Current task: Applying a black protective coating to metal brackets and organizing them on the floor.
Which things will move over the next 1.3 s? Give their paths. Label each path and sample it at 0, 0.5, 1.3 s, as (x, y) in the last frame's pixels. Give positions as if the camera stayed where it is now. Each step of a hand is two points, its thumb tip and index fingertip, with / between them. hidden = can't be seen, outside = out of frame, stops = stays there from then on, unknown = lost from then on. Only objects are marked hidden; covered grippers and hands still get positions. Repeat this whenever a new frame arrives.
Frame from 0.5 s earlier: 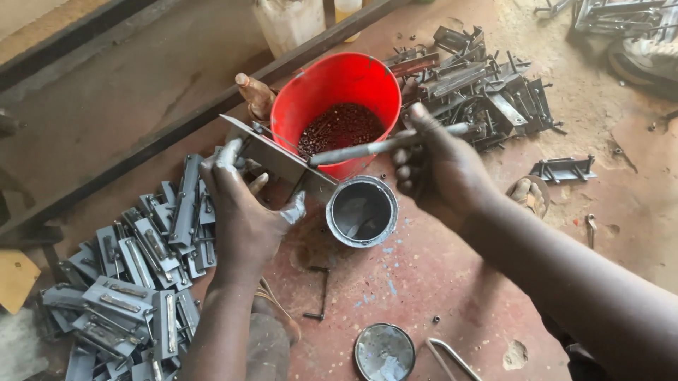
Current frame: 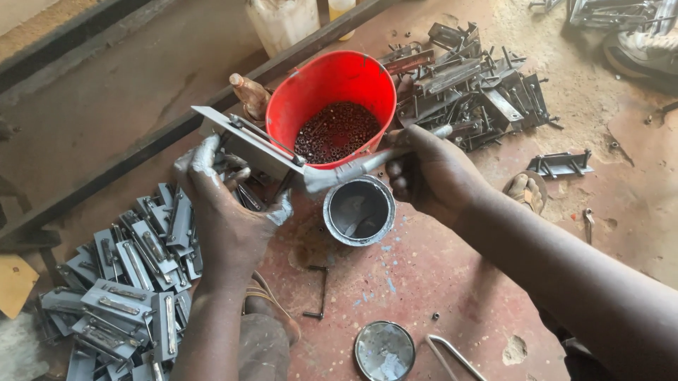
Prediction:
gray metal angle bracket: (252, 145) (265, 192) (267, 187)
gray paint-covered paintbrush: (373, 161) (350, 188) (369, 189)
left hand: (288, 193)/(217, 139) (293, 211)/(235, 196) (272, 202)/(259, 211)
right hand: (396, 129)/(393, 148) (336, 174)/(349, 183) (348, 184)/(334, 180)

